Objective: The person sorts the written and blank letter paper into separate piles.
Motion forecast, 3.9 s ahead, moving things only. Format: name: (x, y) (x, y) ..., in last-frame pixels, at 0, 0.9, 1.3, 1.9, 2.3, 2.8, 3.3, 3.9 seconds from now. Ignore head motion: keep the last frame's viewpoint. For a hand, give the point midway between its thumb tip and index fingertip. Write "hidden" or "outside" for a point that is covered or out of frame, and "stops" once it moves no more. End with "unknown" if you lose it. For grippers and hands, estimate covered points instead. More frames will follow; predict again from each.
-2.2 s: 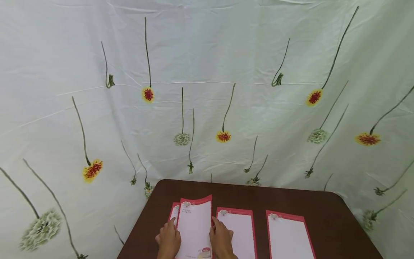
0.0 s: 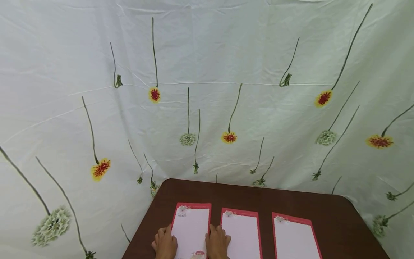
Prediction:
blank letter paper with red border: (241, 235) (241, 235) (241, 235) (241, 235) (241, 237) (242, 237) (244, 236) (263, 234)
left hand: (165, 230) (186, 227) (206, 232) (214, 236) (215, 237) (215, 236) (219, 231) (236, 229)
right hand: (200, 229) (225, 223) (249, 231) (253, 239) (251, 239) (250, 239) (252, 235) (272, 232)

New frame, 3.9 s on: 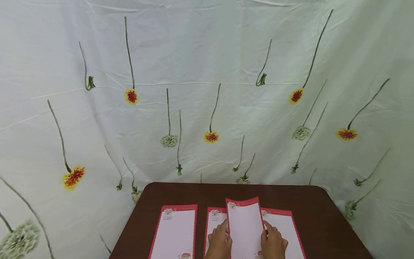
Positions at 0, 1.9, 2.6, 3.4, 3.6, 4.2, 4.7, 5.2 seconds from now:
blank letter paper with red border: (246, 229) (277, 234) stops
written letter paper with red border: (217, 223) (217, 223) (217, 223) (217, 223) (217, 223) (217, 223) (217, 223) (226, 235)
left hand: (221, 227) (254, 244) (259, 249) unknown
right hand: (255, 226) (288, 233) (290, 238) (290, 238) (284, 233) (246, 229) (237, 236) (235, 236)

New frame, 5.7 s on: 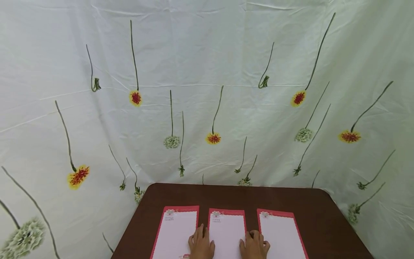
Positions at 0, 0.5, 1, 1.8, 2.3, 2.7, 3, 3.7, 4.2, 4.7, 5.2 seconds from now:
written letter paper with red border: (227, 235) (228, 233) (218, 230) (188, 229) (181, 231) (178, 233) stops
left hand: (203, 235) (202, 231) (193, 224) (161, 226) (154, 227) (153, 229) (152, 232) (151, 234) (163, 228) (189, 229) (199, 237)
right hand: (236, 238) (237, 234) (228, 226) (198, 224) (189, 225) (186, 228) (188, 230) (187, 234) (203, 221) (233, 219) (241, 233)

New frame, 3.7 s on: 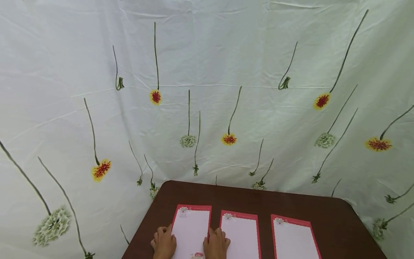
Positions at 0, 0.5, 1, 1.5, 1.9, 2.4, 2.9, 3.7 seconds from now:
left hand: (165, 230) (176, 226) (202, 228) (211, 238) (212, 239) (214, 239) (215, 239) (216, 235)
right hand: (199, 233) (216, 221) (246, 222) (253, 238) (253, 241) (251, 241) stops

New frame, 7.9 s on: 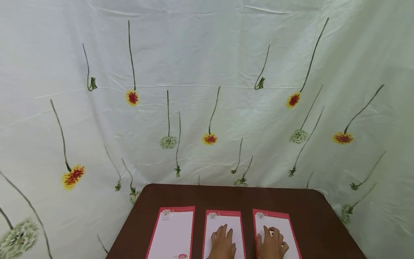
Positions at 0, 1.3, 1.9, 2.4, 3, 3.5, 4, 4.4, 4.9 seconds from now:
blank letter paper with red border: (224, 236) (224, 236) (224, 234) (225, 234) (226, 234) (225, 234) (233, 232) (247, 230) (263, 232)
left hand: (225, 237) (199, 235) (199, 234) (199, 232) (199, 234) (200, 233) (208, 227) (222, 223) (240, 227)
right hand: (253, 231) (230, 241) (231, 239) (233, 237) (235, 234) (236, 231) (244, 226) (258, 224) (274, 226)

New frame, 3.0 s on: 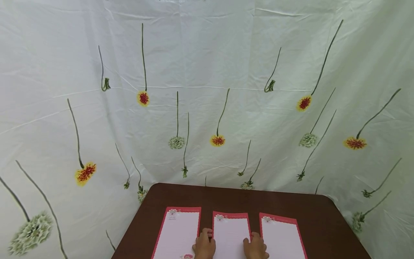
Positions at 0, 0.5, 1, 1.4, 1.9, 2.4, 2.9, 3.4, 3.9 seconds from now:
blank letter paper with red border: (232, 237) (231, 236) (239, 235) (253, 233) (270, 236) (279, 240) stops
left hand: (205, 235) (206, 234) (214, 228) (228, 225) (246, 230) (257, 238) (260, 245) (261, 246) (261, 249)
right hand: (241, 237) (242, 234) (251, 229) (265, 228) (282, 231) (292, 235) (293, 239) (293, 244) (293, 248)

